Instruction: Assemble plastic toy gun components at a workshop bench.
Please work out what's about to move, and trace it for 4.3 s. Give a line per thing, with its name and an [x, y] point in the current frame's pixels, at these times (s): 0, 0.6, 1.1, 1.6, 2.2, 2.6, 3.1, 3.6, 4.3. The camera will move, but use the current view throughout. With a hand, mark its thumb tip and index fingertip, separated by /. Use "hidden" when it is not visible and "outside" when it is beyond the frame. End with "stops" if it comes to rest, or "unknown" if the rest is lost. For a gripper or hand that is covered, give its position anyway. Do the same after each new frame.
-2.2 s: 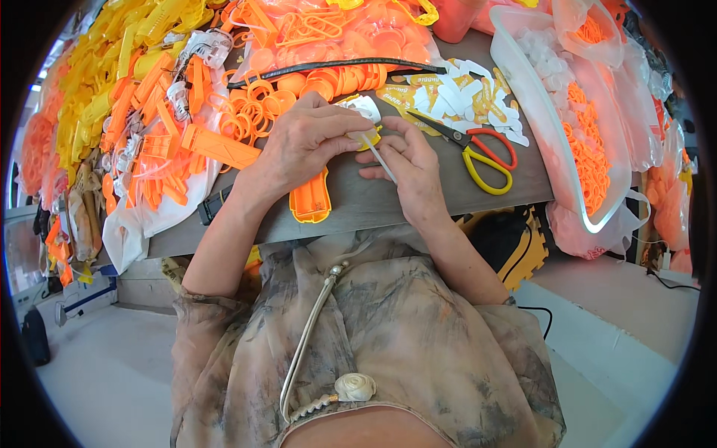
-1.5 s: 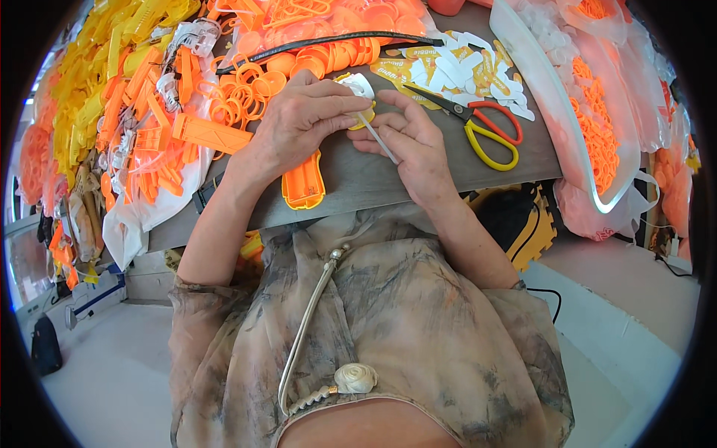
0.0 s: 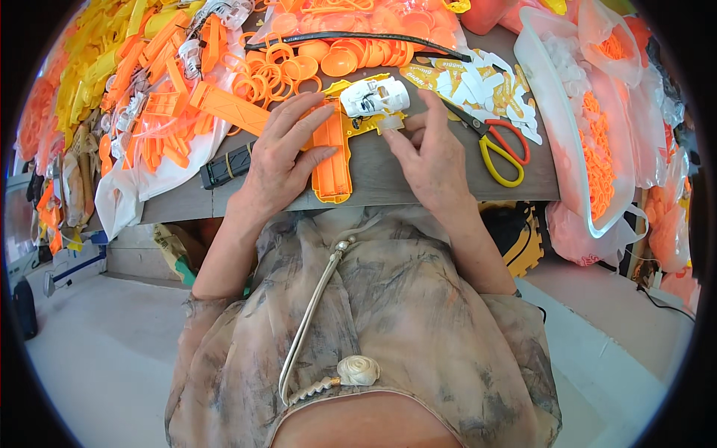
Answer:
orange ring trigger: hidden hidden hidden [460, 150] [360, 136] [357, 131] [355, 140] [357, 139] [360, 136]
left hand: [330, 151]/[331, 109] [331, 166]/[329, 116] [336, 158]/[330, 107] [360, 186]/[356, 134] [336, 164]/[330, 111] [343, 172]/[336, 111] [350, 161]/[358, 118] [355, 160]/[360, 120] [288, 155]/[276, 110]
right hand: [393, 134]/[420, 97] [618, 141]/[617, 139] [584, 153]/[585, 148] [472, 171]/[467, 157] [370, 160]/[369, 144] [367, 150]/[372, 145] [367, 150]/[371, 141] [371, 154]/[370, 141] [376, 160]/[377, 142]

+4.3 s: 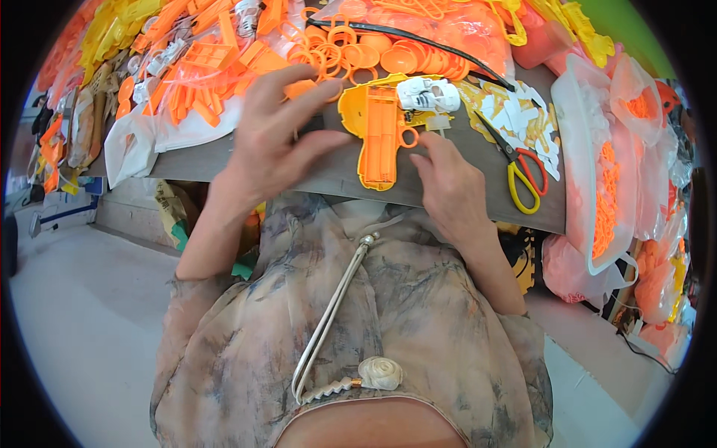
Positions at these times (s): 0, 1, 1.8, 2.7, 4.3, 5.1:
black battery pack with rubber band: hidden [247, 68] [361, 41] [356, 43] [292, 138] [275, 135]
left hand: [335, 138]/[336, 90] [242, 72]/[263, 62] [382, 69]/[373, 43] [374, 74]/[367, 42] [271, 156]/[275, 134] [401, 169]/[407, 98]
right hand: [415, 163]/[420, 145] [388, 196]/[399, 163] [369, 202]/[370, 159] [366, 188]/[372, 155] [390, 177]/[406, 145] [413, 154]/[429, 89]

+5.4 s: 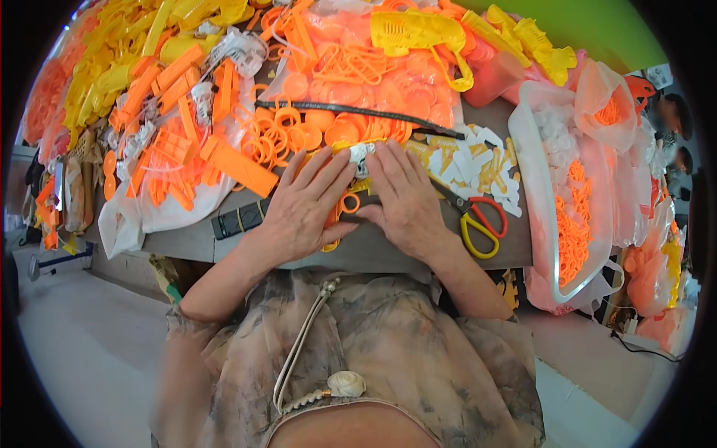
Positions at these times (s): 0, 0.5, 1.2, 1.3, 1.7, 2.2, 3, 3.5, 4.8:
yellow vented toy gun cover shell: [418, 32] [418, 32] [418, 32] [418, 32] [418, 32] [418, 32] [418, 32] [418, 32] [351, 160]
left hand: [348, 229]/[351, 166] [356, 228]/[354, 169] [349, 226]/[350, 170] [349, 225]/[348, 170] [348, 224]/[356, 167] [350, 221]/[361, 160] [365, 217]/[362, 153] [330, 233]/[310, 172] [333, 195]/[326, 148]
right hand: [365, 216]/[370, 159] [366, 168]/[375, 158] [367, 171]/[370, 163] [365, 176]/[368, 165] [366, 173]/[369, 162] [372, 165]/[376, 146] [374, 166]/[381, 140] [447, 78]/[465, 72] [396, 235]/[388, 222]

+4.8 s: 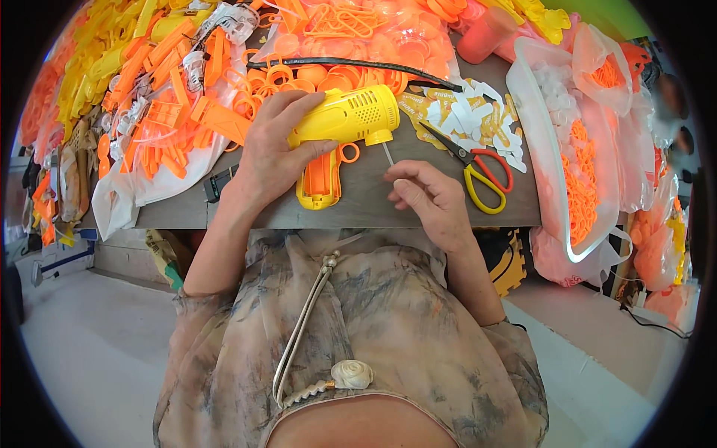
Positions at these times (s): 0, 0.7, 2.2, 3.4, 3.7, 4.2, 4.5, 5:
yellow toy gun half with orange grip insert: [320, 170] [320, 170] [320, 170] [314, 160] [312, 155] [313, 171] [313, 173] [318, 177]
left hand: [329, 146]/[320, 98] [333, 146]/[324, 100] [337, 191]/[306, 128] [327, 199]/[319, 178] [323, 155]/[286, 96] [320, 142]/[306, 103] [319, 144]/[302, 106] [321, 147]/[304, 110]
right hand: [398, 185]/[389, 174] [414, 139]/[413, 126] [375, 135]/[390, 109] [371, 132]/[390, 109] [372, 131]/[391, 110] [401, 112]/[389, 111] stops

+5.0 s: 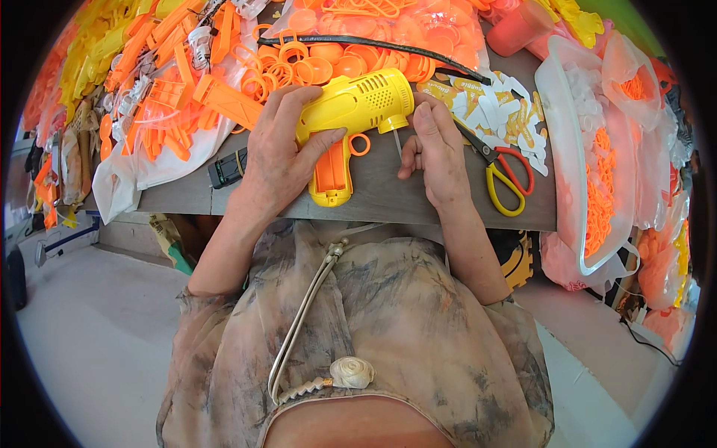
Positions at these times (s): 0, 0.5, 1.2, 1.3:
right hand: [422, 103]/[408, 98] [393, 118]/[407, 100] stops

